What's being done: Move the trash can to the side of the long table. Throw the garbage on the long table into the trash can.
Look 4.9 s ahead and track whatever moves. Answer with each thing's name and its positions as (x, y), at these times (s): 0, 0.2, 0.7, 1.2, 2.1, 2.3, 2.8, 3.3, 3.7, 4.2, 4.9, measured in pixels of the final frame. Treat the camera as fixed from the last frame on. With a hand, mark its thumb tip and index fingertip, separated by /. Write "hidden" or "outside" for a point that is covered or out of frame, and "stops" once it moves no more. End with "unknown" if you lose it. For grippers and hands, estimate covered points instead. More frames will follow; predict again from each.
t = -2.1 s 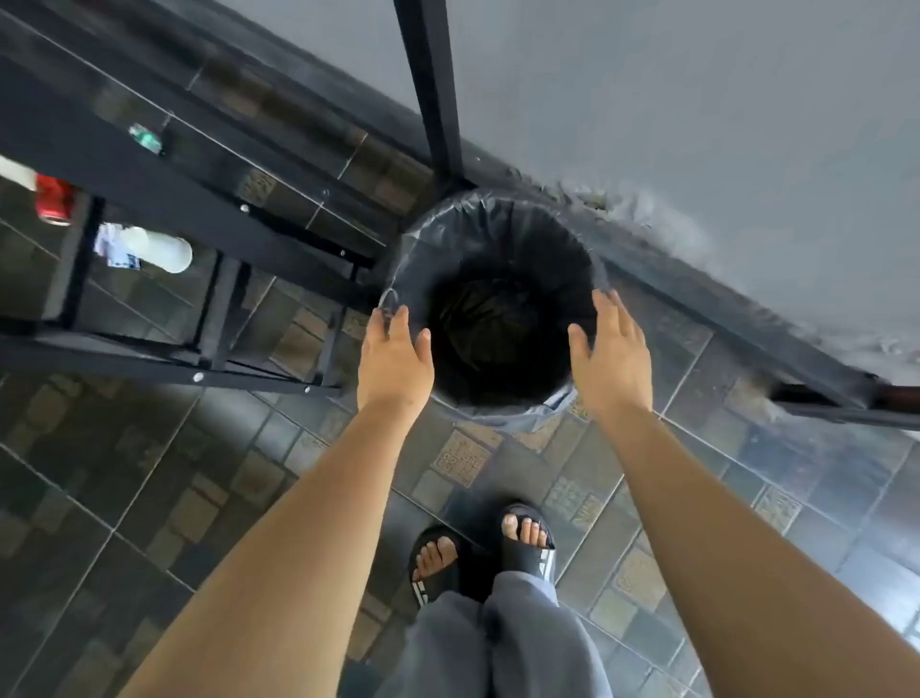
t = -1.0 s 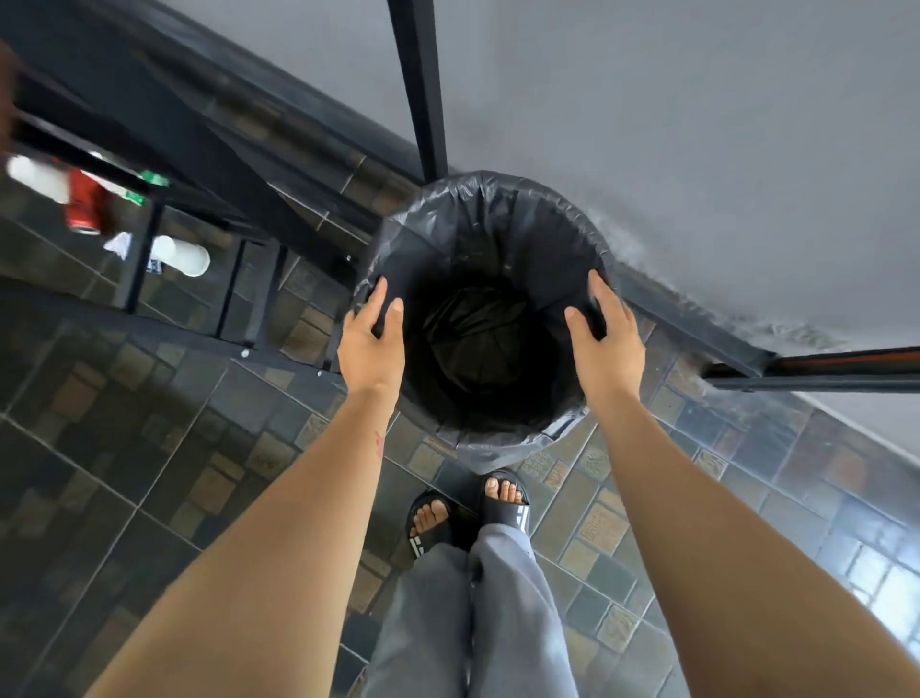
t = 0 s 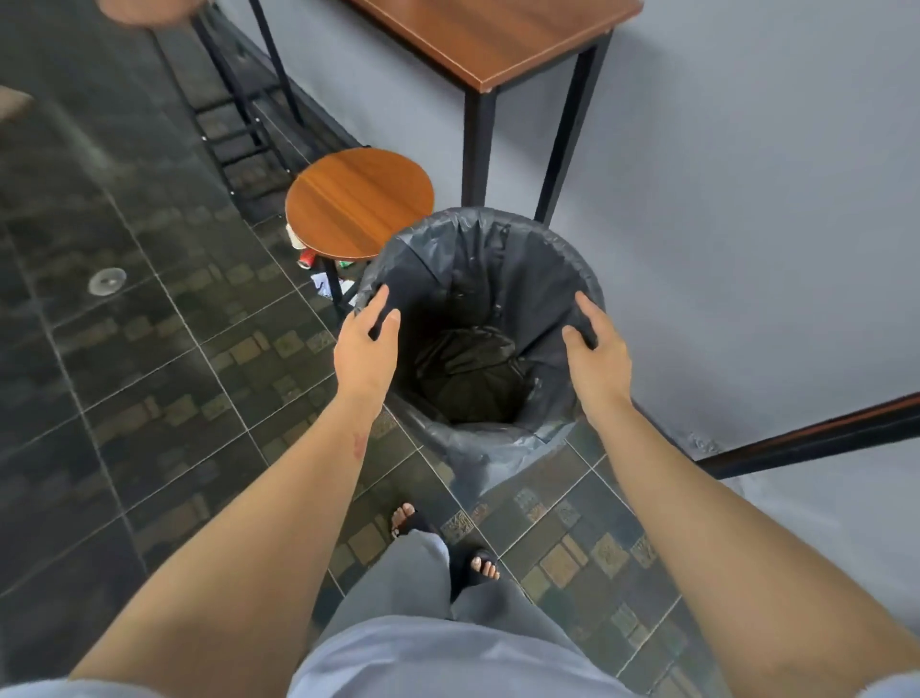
trash can with black liner: (480, 343) (415, 354) (186, 316) (101, 196) (190, 45) (186, 31) (203, 25) (209, 18) (202, 15) (188, 12) (220, 29)
white paper cup: hidden hidden outside outside outside outside outside outside outside (280, 117) (290, 142)
left hand: (391, 308)/(384, 283) (313, 329)/(305, 300) (77, 298)/(66, 265) (9, 182)/outside (141, 24)/outside (148, 7)/outside outside outside outside outside outside
right hand: (574, 323)/(584, 287) (504, 323)/(510, 285) (268, 275)/(278, 239) (175, 163)/(195, 131) (245, 45)/(272, 24) (237, 38)/(265, 17) outside outside outside (232, 78)/(262, 54) outside

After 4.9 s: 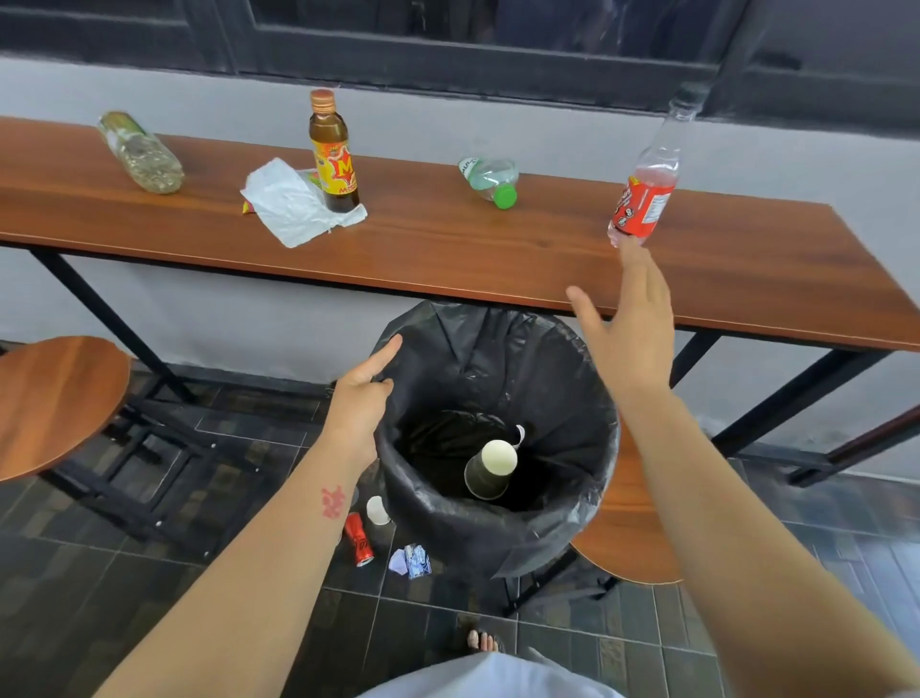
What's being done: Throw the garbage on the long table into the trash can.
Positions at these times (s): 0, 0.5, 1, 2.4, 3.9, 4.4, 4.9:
trash can with black liner: (496, 435) (505, 425) (500, 423) (442, 445) (444, 407) (358, 438) (212, 459)
clear bottle with red label: (653, 180) (654, 175) (630, 189) (371, 427) stops
crushed bottle with green cap: (490, 180) (490, 180) (490, 180) (490, 180) (489, 179) (429, 242) (227, 425)
left hand: (386, 383)/(398, 337) (403, 367)/(418, 329) (395, 368)/(412, 332) (340, 387)/(352, 338) (337, 377)/(344, 334) (243, 399)/(251, 352) (97, 410)/(105, 361)
right hand: (575, 285)/(627, 236) (605, 220)/(677, 196) (596, 225)/(639, 213) (459, 402)/(463, 355) (498, 205)/(505, 158) (432, 291)/(447, 235) (228, 475)/(228, 418)

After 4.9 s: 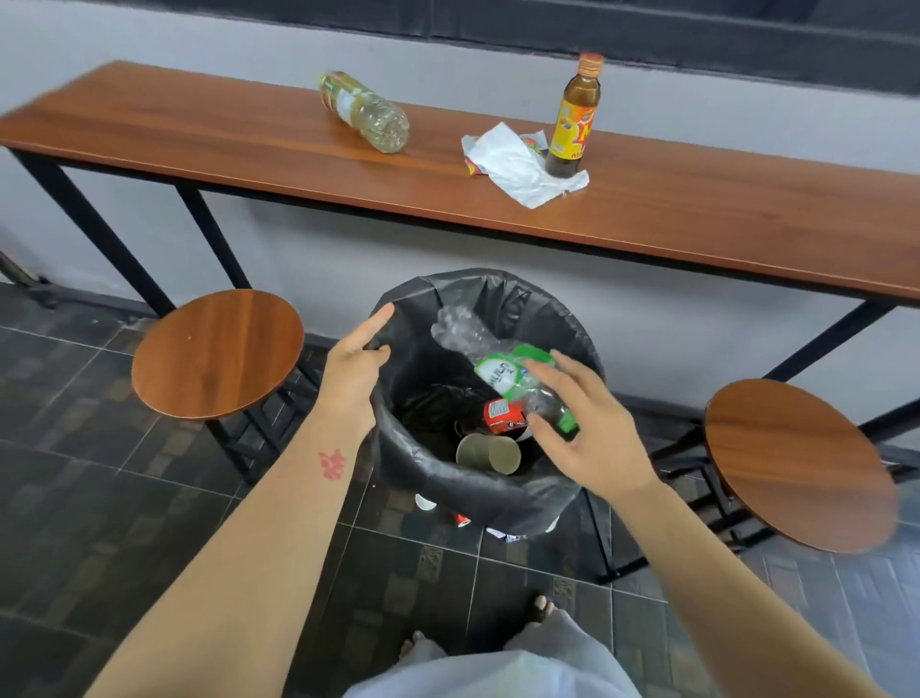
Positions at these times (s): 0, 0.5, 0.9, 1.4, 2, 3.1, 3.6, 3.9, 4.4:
trash can with black liner: (487, 400) (460, 380) (463, 342) (480, 329) (483, 329) (460, 354) (473, 340) (472, 330) (460, 331)
crushed bottle with green cap: (502, 370) (428, 373) stops
brown glass bottle with yellow label: (574, 119) (574, 119) (574, 119) (579, 119) (582, 114) (442, 361) stops
left hand: (389, 349)/(393, 305) (367, 328)/(369, 285) (371, 295)/(375, 260) (390, 287)/(397, 248) (393, 280)/(398, 244) (378, 299)/(381, 259) (386, 292)/(393, 254) (386, 287)/(392, 247) (373, 286)/(376, 250)
right hand: (533, 413)/(532, 361) (481, 363)/(478, 330) (546, 183)/(583, 152) (561, 139)/(588, 124) (558, 135)/(591, 111) (462, 325)/(463, 286) (485, 181)/(512, 133) (482, 166)/(495, 143) (515, 156)/(514, 150)

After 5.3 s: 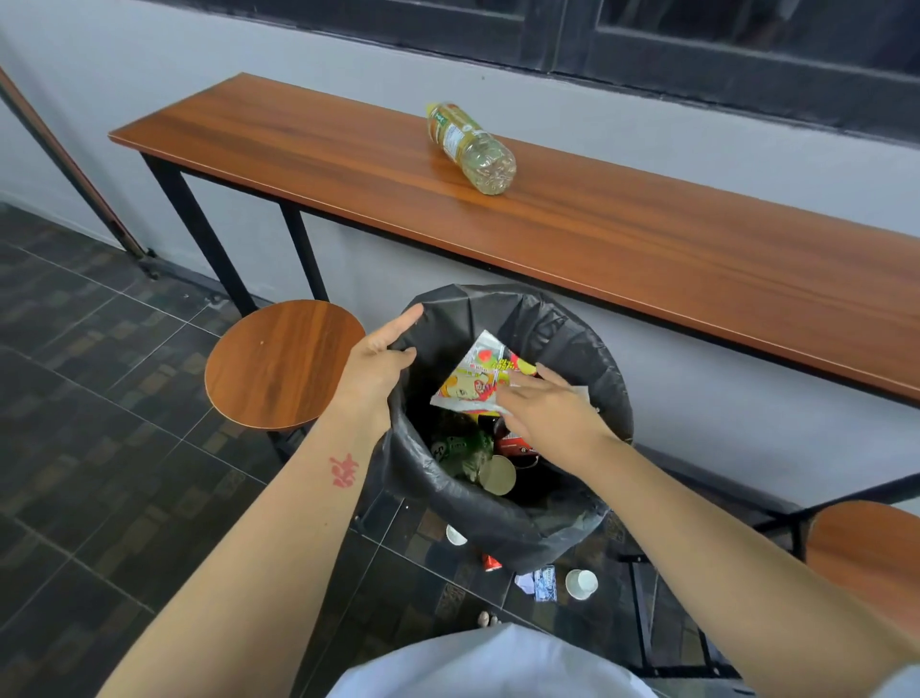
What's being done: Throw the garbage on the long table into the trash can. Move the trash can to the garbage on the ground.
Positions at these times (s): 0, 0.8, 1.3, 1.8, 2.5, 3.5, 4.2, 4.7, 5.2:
trash can with black liner: (507, 423) (400, 397) (342, 350) (341, 345) (339, 350) (336, 349) (333, 349) (380, 408) (491, 579)
white tissue and snack wrapper: (486, 379) (397, 392) stops
clear bottle with yellow cap and label: (471, 148) (471, 148) (471, 148) (473, 148) (442, 280) (365, 578) stops
left hand: (414, 351)/(421, 308) (309, 341)/(310, 302) (250, 303)/(255, 268) (249, 297)/(258, 264) (248, 298)/(256, 259) (249, 299)/(255, 258) (252, 311)/(257, 284) (284, 372)/(281, 333) (383, 571)/(365, 522)
right hand: (514, 418)/(506, 403) (413, 347)/(408, 325) (436, 191)/(465, 138) (456, 184)/(489, 152) (404, 261)/(439, 229) (408, 326)/(423, 300) (420, 317)/(440, 287) (464, 364)/(480, 325) (552, 496)/(554, 448)

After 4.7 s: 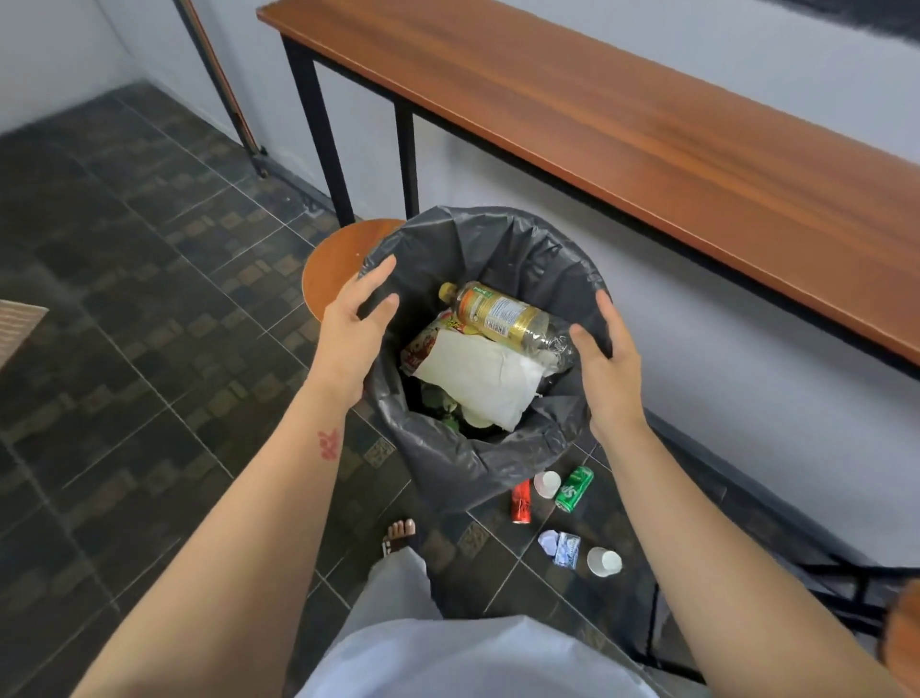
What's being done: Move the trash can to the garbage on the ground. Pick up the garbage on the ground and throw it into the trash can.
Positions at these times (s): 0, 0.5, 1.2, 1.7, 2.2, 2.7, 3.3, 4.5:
trash can with black liner: (484, 353) (553, 530) (475, 580) (417, 532) (394, 517) stops
left hand: (395, 296)/(398, 255) (456, 512)/(447, 460) (405, 592)/(387, 555) (370, 549)/(354, 531) (356, 528)/(340, 515) (352, 527)/(337, 514) (466, 495)/(454, 475) (494, 496)/(488, 477)
right hand: (577, 326)/(603, 287) (641, 485)/(654, 436) (528, 534)/(528, 498) (453, 500)/(452, 477) (429, 489)/(429, 466) (424, 488)/(424, 465) (498, 493)/(504, 471) (515, 512)/(519, 486)

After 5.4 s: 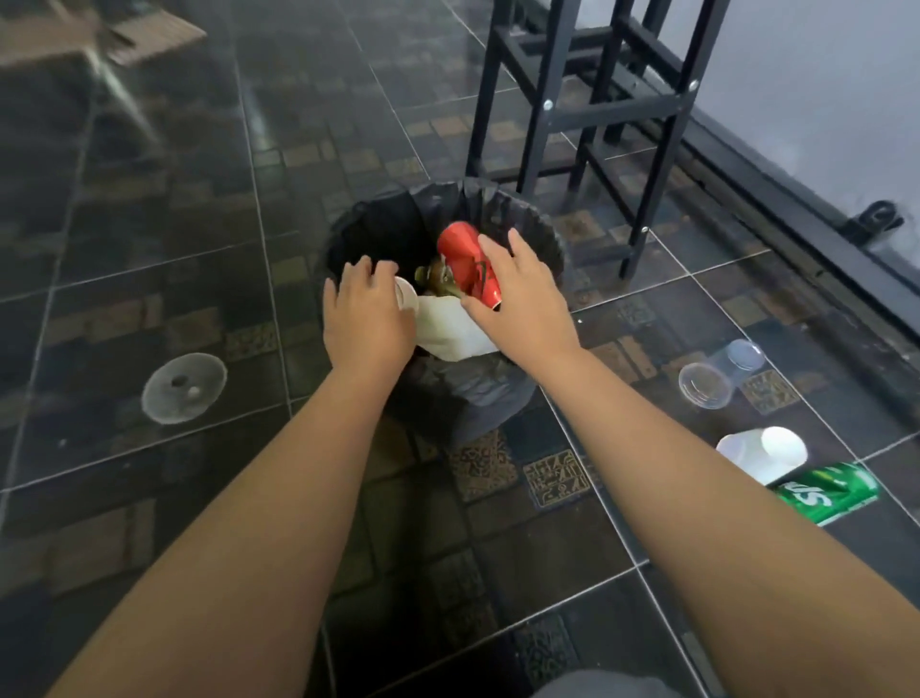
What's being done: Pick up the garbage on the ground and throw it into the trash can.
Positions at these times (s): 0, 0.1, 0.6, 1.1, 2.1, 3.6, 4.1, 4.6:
trash can with black liner: (446, 309) (446, 309) (446, 309) (446, 309) (446, 309) (446, 309) (446, 310) (550, 328)
white paper cup: (404, 295) (398, 299) (367, 320) stops
red soda can: (469, 263) (441, 287) (430, 303) stops
clear plastic cup: (720, 374) (720, 374) (720, 374) (720, 374) (699, 375) (420, 289) stops
white plastic cup: (762, 453) (762, 453) (762, 453) (758, 448) (750, 437) (479, 302) stops
left hand: (403, 300)/(388, 261) (405, 289)/(385, 265) (480, 287)/(453, 256) (726, 382)/(712, 336) (700, 376)/(707, 349) (392, 268)/(374, 256) (358, 287)/(336, 260) (472, 280)/(449, 252)
right hand: (466, 294)/(485, 234) (460, 294)/(477, 249) (557, 303)/(568, 270) (757, 420)/(796, 396) (751, 448)/(782, 407) (515, 264)/(531, 241) (535, 263)/(555, 218) (654, 300)/(684, 261)

